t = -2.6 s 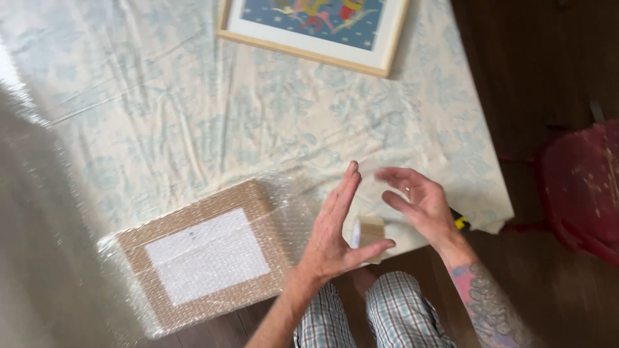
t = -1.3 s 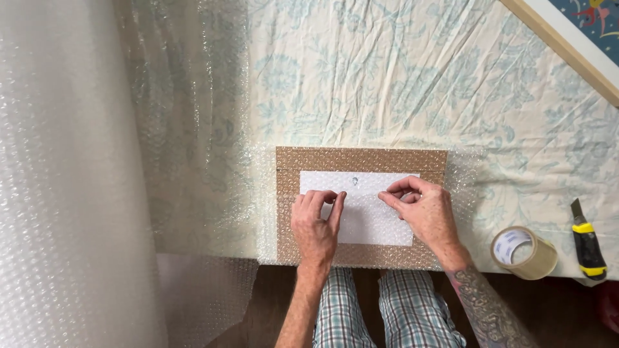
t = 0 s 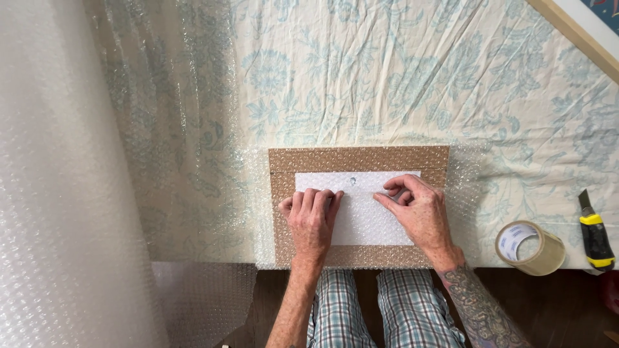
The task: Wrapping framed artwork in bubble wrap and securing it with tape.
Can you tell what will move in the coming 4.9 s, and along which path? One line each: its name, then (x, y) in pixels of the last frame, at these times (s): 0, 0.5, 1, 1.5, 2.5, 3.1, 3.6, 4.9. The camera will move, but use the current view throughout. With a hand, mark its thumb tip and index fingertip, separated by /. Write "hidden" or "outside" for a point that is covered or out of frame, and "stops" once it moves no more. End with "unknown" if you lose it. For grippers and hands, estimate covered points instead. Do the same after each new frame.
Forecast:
roll of clear packing tape: (530, 248) (530, 248) (530, 248) (530, 248) (541, 257) (582, 261) (572, 255) (567, 255)
left hand: (341, 194)/(332, 198) (338, 193)/(330, 194) (343, 204)/(347, 197) (373, 236)/(358, 190) (550, 283)/(526, 253) (584, 292)/(553, 261) (582, 279)/(572, 268) (574, 275)/(570, 268)
right hand: (377, 195)/(385, 188) (382, 193)/(386, 191) (384, 191)/(396, 179) (397, 219)/(405, 186) (568, 287)/(573, 233) outside (616, 286)/outside outside

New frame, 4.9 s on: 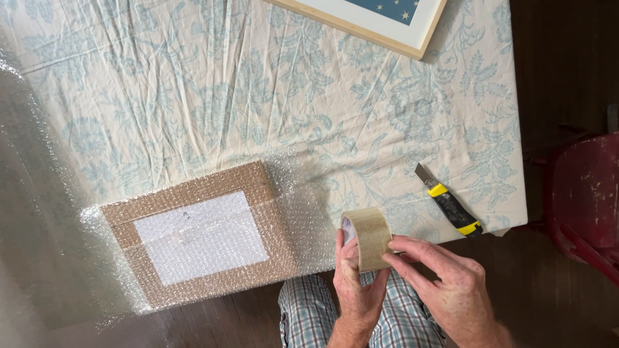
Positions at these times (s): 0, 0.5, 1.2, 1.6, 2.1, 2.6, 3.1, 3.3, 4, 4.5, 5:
roll of clear packing tape: (368, 239) (371, 237) (376, 239) (378, 235) (376, 234) (375, 233) (375, 232) (376, 231) (379, 225) stops
left hand: (388, 256)/(370, 252) (387, 254)/(371, 247) (392, 256)/(380, 247) (391, 252)/(379, 244) (392, 251)/(375, 242) (393, 251)/(375, 243) (388, 251)/(376, 244) (389, 248)/(379, 243) (398, 245)/(379, 233) (392, 243)/(374, 230) (399, 241)/(369, 218)
right hand: (389, 258)/(392, 241) (393, 258)/(395, 242) (405, 252)/(404, 235) (406, 243)/(405, 231) (396, 253)/(401, 232) (397, 253)/(401, 234) (405, 242)/(404, 225) (406, 233)/(408, 226) (397, 228)/(408, 224) (395, 218)/(395, 210) (396, 230)/(398, 224)

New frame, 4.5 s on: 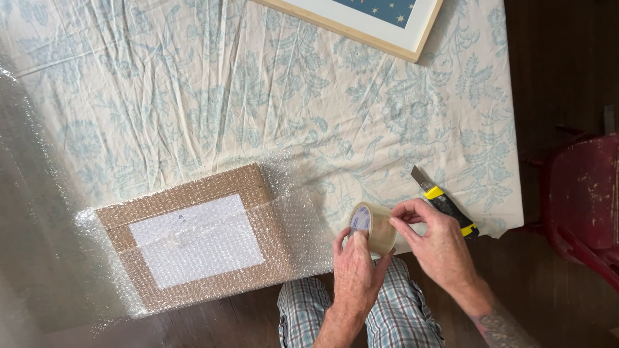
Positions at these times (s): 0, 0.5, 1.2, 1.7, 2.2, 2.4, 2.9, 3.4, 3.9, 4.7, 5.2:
roll of clear packing tape: (372, 229) (371, 228) (375, 238) (389, 223) (396, 232) (397, 243) (403, 221) stops
black and yellow utility knife: (445, 203) (445, 203) (445, 203) (445, 203) (445, 203) (445, 203) (445, 203) (445, 203) (499, 229) (454, 229) (452, 226)
strip of clear tape: hidden hidden (383, 212) (392, 191) (399, 198) (415, 198) (425, 187) (421, 187) (416, 175) (413, 182) (414, 182)
left hand: (389, 248)/(370, 235) (396, 245)/(366, 223) (379, 233)/(364, 208) (396, 208)/(375, 180) (413, 230)/(375, 192) (414, 231)/(380, 201) (420, 230)/(427, 181) (420, 231)/(442, 169) (403, 213)/(429, 154) (396, 217)/(432, 164) (396, 217)/(432, 166)
right hand: (391, 223)/(392, 215) (393, 235)/(394, 229) (390, 202)/(401, 190) (402, 181)/(413, 169) (404, 183)/(417, 177) (428, 179)/(447, 175) (440, 168)/(461, 154) (455, 181)/(473, 158) (469, 248)/(478, 217) (437, 253)/(445, 216) (432, 249)/(445, 213)

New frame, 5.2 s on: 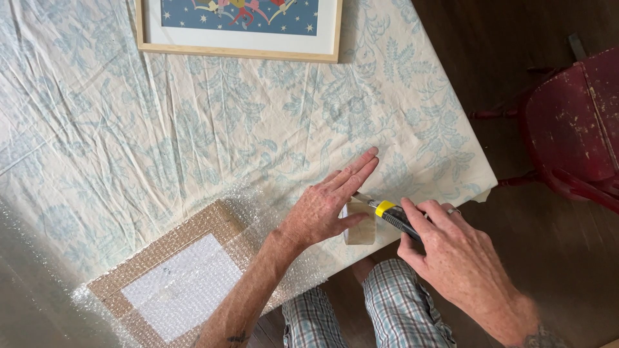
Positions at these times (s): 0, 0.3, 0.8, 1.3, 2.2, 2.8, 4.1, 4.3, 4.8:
black and yellow utility knife: (398, 217) (398, 217) (391, 210) (433, 194) (392, 173) (389, 166) (386, 174) stops
strip of clear tape: (367, 180) (366, 179) (365, 178) (365, 179) (356, 159) (346, 139) (203, 242) (208, 235) (206, 248)
left hand: (363, 216)/(375, 160) (363, 216)/(372, 160) (362, 216)/(373, 162) (357, 213)/(369, 162) (351, 188)/(362, 137) (342, 168)/(347, 115) (238, 280)/(197, 251) (222, 291)/(203, 243) (183, 307)/(208, 244)
right hand: (403, 240)/(405, 200) (402, 240)/(406, 199) (396, 233)/(400, 193) (433, 216)/(436, 182) (396, 185)/(387, 161) (392, 176)/(379, 157) (335, 290)/(341, 275) (322, 295)/(324, 277) (221, 290)/(255, 230)

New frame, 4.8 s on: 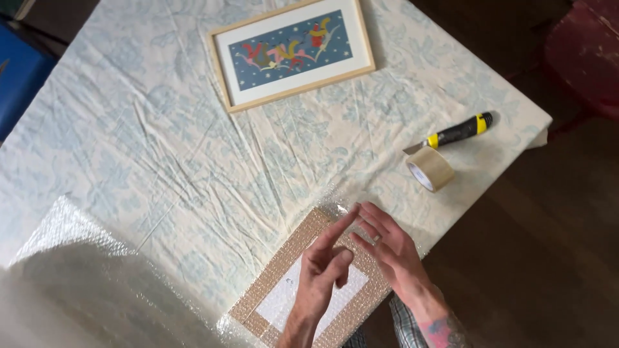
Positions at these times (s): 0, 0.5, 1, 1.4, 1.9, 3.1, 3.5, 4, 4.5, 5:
strip of clear tape: (349, 209) (327, 150) (353, 152) (353, 151) (345, 148) (311, 158) (349, 158) (363, 184) (332, 188) (324, 198)
left hand: (351, 252)/(346, 210) (340, 208)/(333, 154) (337, 207)/(356, 159) (338, 206)/(356, 158) (347, 206)/(348, 157) (319, 204)/(318, 163) (319, 195)/(350, 163) (327, 212)/(366, 193) (346, 231)/(338, 195) (344, 235)/(330, 202)
right hand: (367, 242)/(367, 202) (408, 256)/(427, 248) (379, 249)/(390, 240) (367, 241)/(377, 233) (360, 225)/(367, 224) (349, 235)/(344, 223) (347, 235)/(334, 221) (349, 239)/(334, 226) (344, 241)/(347, 226) (392, 273)/(392, 251)

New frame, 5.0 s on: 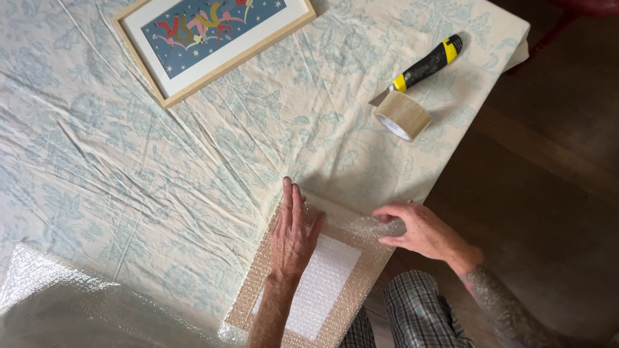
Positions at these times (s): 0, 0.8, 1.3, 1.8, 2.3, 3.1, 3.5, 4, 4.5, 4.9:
strip of clear tape: (288, 182) (282, 196) (293, 195) (294, 195) (344, 182) (326, 220) (316, 218) (322, 218) (324, 224) (330, 228)
left hand: (322, 216)/(294, 185) (342, 226)/(290, 199) (353, 231)/(301, 200) (353, 229)/(309, 199) (348, 228)/(314, 202) (345, 232)/(301, 208) (344, 232)/(303, 210) (342, 232)/(314, 215) stops
right hand: (381, 245)/(377, 221) (379, 272)/(369, 248) (354, 208)/(348, 194) (301, 200)/(292, 200) (356, 183)/(349, 180) (328, 222)/(324, 212) (322, 222)/(317, 202) (319, 220)/(321, 201) (324, 225)/(329, 202) (331, 230)/(338, 208)

